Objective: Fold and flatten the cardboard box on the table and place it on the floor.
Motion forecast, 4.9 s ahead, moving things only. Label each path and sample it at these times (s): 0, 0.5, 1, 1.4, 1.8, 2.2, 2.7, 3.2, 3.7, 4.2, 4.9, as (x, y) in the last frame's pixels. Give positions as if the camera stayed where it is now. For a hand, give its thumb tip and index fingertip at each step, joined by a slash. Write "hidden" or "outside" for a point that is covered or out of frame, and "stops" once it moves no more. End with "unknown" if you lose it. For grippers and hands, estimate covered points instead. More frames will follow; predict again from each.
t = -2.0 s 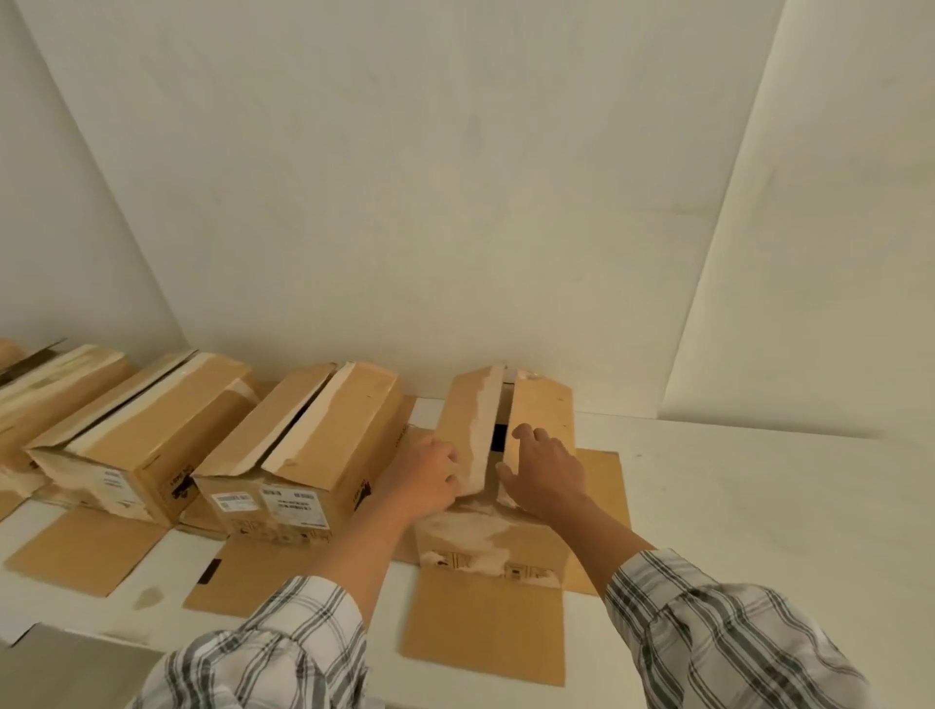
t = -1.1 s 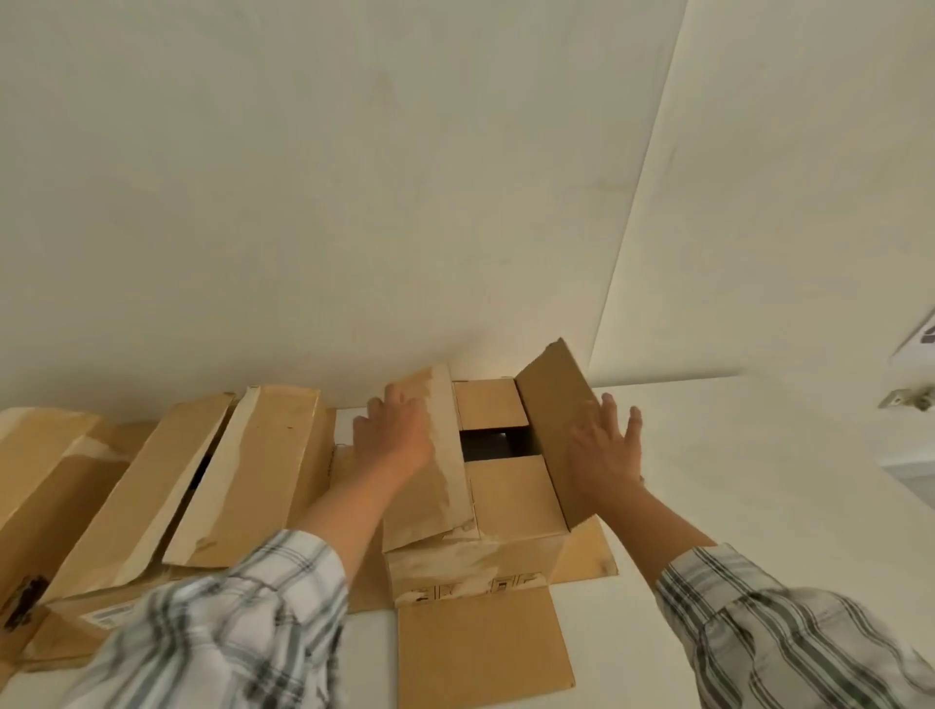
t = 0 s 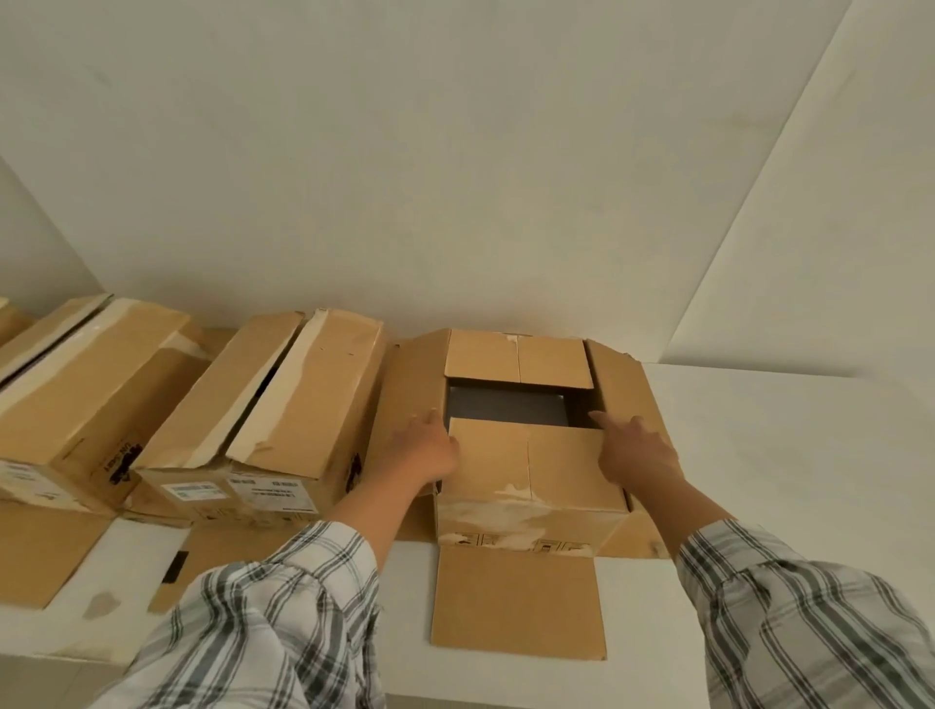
cardboard box with blank white label: (522, 439) (524, 441) (519, 460) (521, 446) (521, 431) (517, 436) (521, 431) (534, 454) (647, 469) (831, 599) (712, 520)
left hand: (453, 435)/(434, 408) (461, 419)/(433, 427) (479, 530)/(427, 426) (476, 427)/(429, 382) (462, 329)/(447, 289) (469, 353)/(468, 317) (462, 378)/(449, 327) (384, 419)/(365, 406) (592, 400)/(592, 376) outside/(932, 625) (791, 542)/(736, 485)
right hand: (613, 444)/(592, 407) (609, 416)/(619, 438) (582, 536)/(601, 451) (541, 433)/(564, 391) (524, 379)/(550, 318) (538, 367)/(547, 313) (557, 384)/(561, 334) (680, 461)/(696, 430) (711, 453)/(729, 406) (875, 493)/(895, 445) (842, 494)/(828, 444)

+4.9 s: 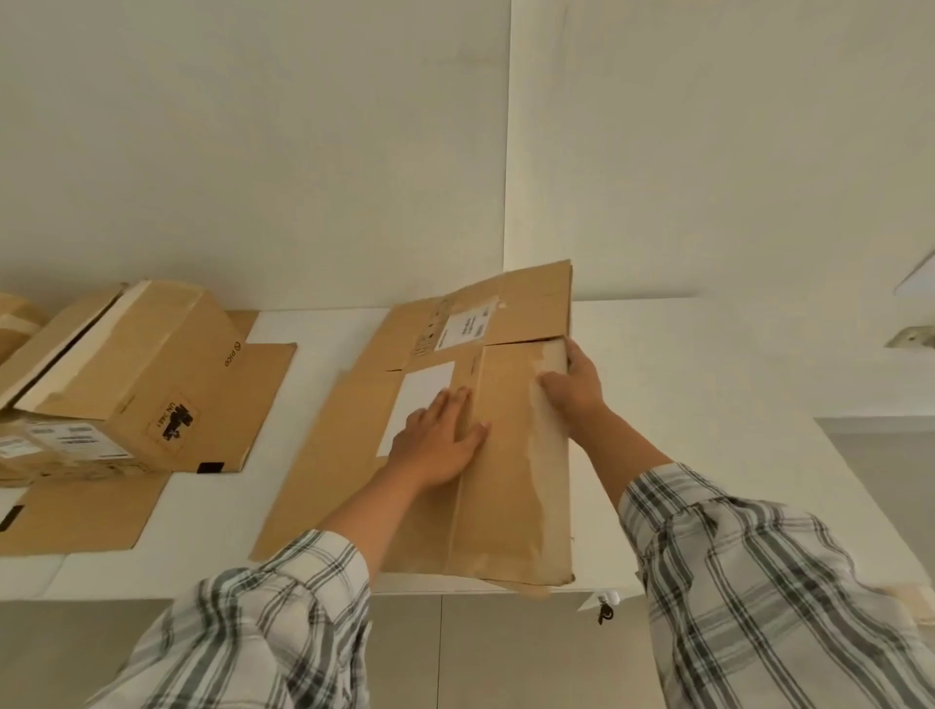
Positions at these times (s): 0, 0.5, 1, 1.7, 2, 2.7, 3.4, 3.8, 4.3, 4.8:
cardboard box with blank white label: (446, 417) (483, 473) (475, 479) (490, 448) (498, 441) (490, 447) (657, 442) (767, 419) (825, 404) (822, 443)
left hand: (488, 421)/(467, 384) (493, 451)/(484, 413) (497, 410)/(480, 376) (450, 482)/(437, 439) (435, 505)/(425, 463) (384, 486)/(367, 492) (690, 527)/(664, 532) (876, 467)/(847, 473) outside outside
right hand: (542, 379)/(551, 341) (554, 421)/(573, 382) (519, 401)/(536, 376) (528, 485)/(543, 453) (526, 509)/(542, 474) (594, 528)/(617, 528) outside outside outside outside

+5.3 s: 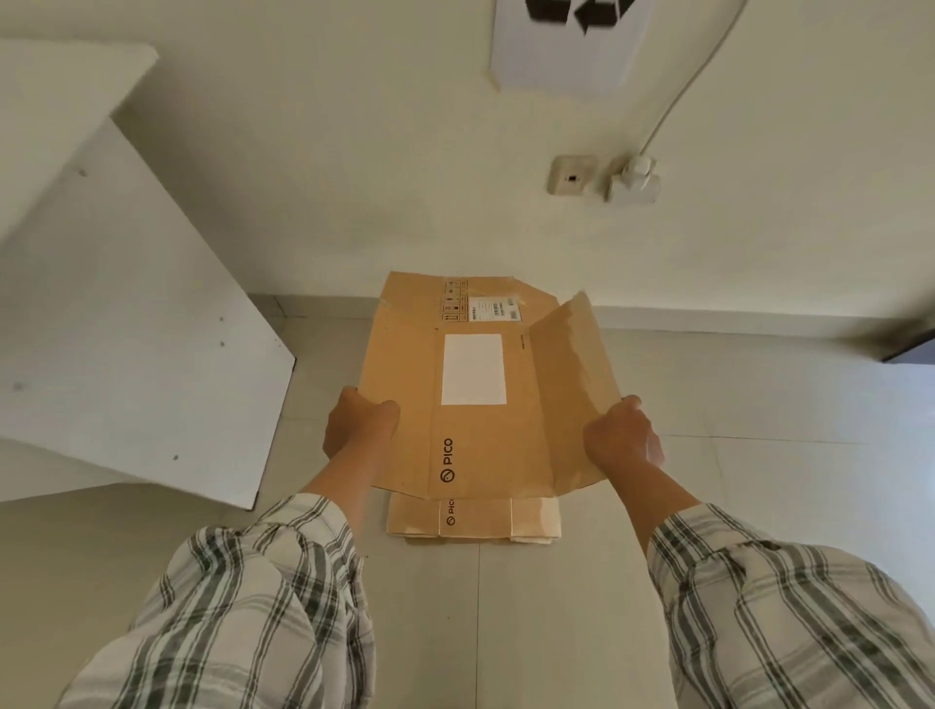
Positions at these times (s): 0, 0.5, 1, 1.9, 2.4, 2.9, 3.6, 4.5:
cardboard box with blank white label: (479, 380) (481, 416) (479, 410) (478, 425) (478, 425) (478, 425) hidden hidden
left hand: (384, 415)/(369, 403) (415, 482)/(413, 467) (407, 487)/(410, 454) (351, 431)/(380, 425) outside unknown
right hand: (609, 430)/(625, 414) (552, 488)/(557, 464) (553, 499)/(543, 477) (500, 389)/(484, 374) outside unknown

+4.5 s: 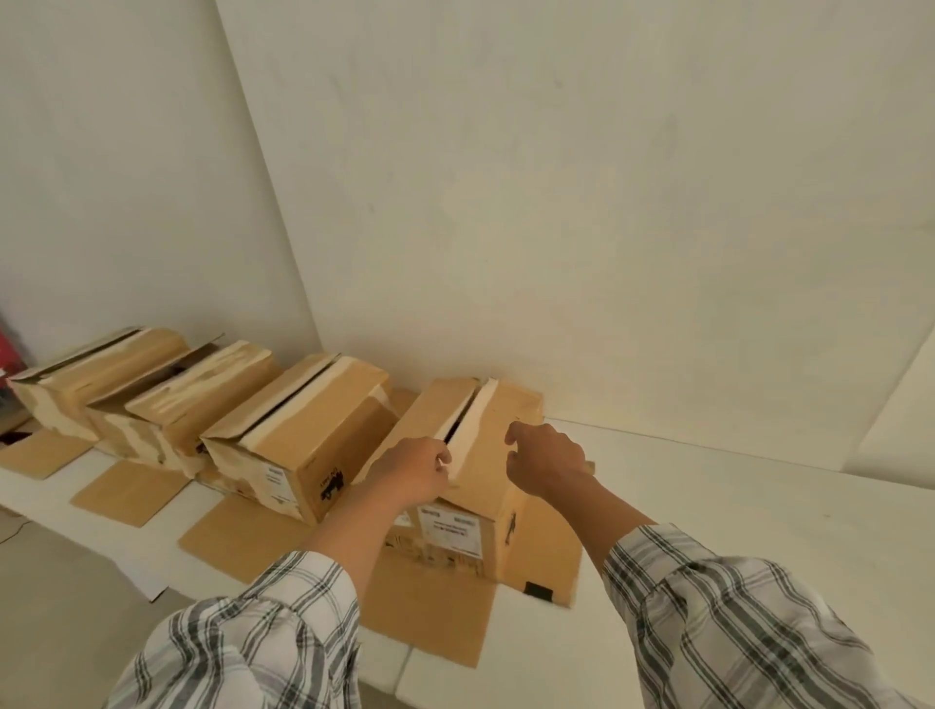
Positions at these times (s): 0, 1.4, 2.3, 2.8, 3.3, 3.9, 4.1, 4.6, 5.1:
cardboard box with torn patch and battery mark: (460, 475) (484, 480) (478, 484) (469, 478) (476, 497) (482, 505) (485, 509) (491, 516) (499, 503)
left hand: (441, 462)/(449, 457) (415, 430)/(429, 386) (400, 428)/(400, 423) (386, 465)/(394, 436) (398, 532)/(399, 499) (430, 470)/(420, 431) (427, 436)/(418, 398) (432, 405)/(435, 388) (419, 408)/(415, 391)
right hand: (517, 447)/(509, 433) (518, 469)/(535, 430) (498, 441)/(521, 449) (477, 483)/(495, 482) (469, 527)/(517, 523) (470, 488)/(497, 450) (471, 457)/(503, 410) (495, 428)/(511, 384) (522, 430)/(542, 395)

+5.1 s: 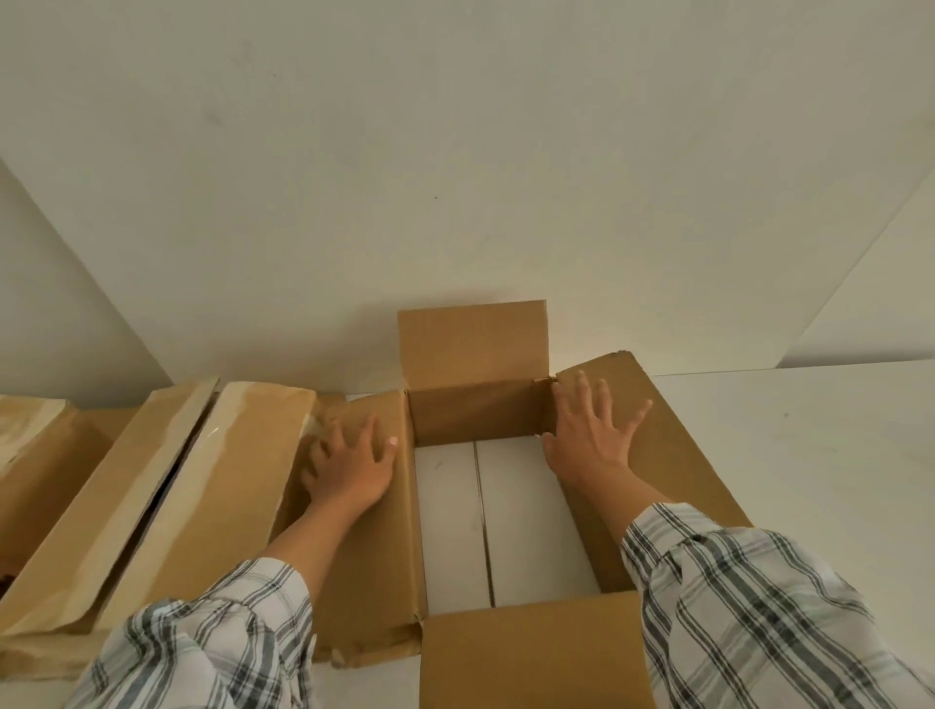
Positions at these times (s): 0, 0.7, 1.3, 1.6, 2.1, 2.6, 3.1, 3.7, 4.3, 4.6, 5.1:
cardboard box with torn patch and battery mark: (497, 504) (547, 551) (691, 547) (712, 563) (787, 583) (730, 562) (715, 559) (746, 573) (745, 577) (753, 585) outside
left hand: (395, 438)/(371, 411) (373, 506)/(356, 487) (651, 601)/(699, 599) (859, 707)/(773, 649) (790, 603)/(738, 539) (722, 567)/(693, 513) (714, 561)/(684, 502) (746, 660)/(705, 591) (729, 685)/(645, 613) (677, 666)/(606, 646) (811, 665)/(776, 664)
right hand: (545, 430)/(556, 377) (679, 471)/(662, 457) (756, 359)/(765, 353) (779, 466)/(772, 391) (868, 488)/(859, 422) (823, 518)/(797, 456) (744, 524)/(738, 484) (838, 649)/(823, 595) (849, 667)/(868, 612) (894, 655)/(926, 647) outside

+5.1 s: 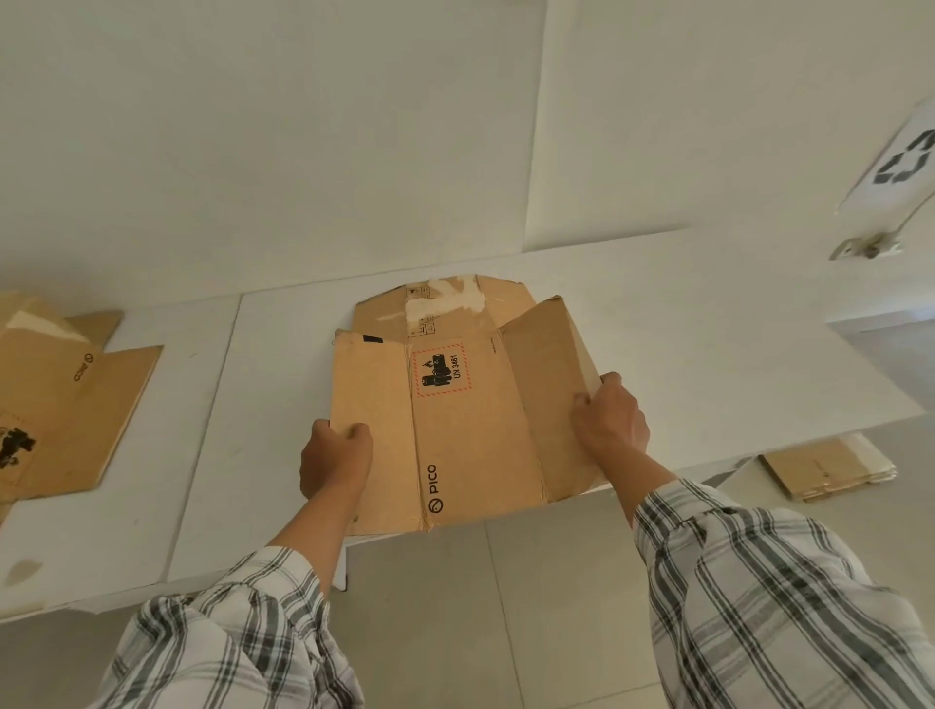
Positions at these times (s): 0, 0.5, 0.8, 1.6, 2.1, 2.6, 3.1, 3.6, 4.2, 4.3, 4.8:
cardboard box with torn patch and battery mark: (460, 402) (651, 367) (756, 329) outside outside (895, 345) (806, 410) (786, 423) stops
left hand: (355, 429)/(342, 435) (583, 392)/(560, 398) (702, 345)/(674, 349) outside outside (907, 351)/(893, 348) (806, 428)/(799, 423) (787, 455)/(762, 448) (821, 462)/(802, 446) (842, 453)/(824, 441) outside
right hand: (588, 392)/(601, 390) (856, 360)/(867, 356) outside outside outside outside (880, 411)/(874, 402) (868, 446)/(858, 427) (882, 446)/(864, 426) (896, 434)/(877, 418) outside

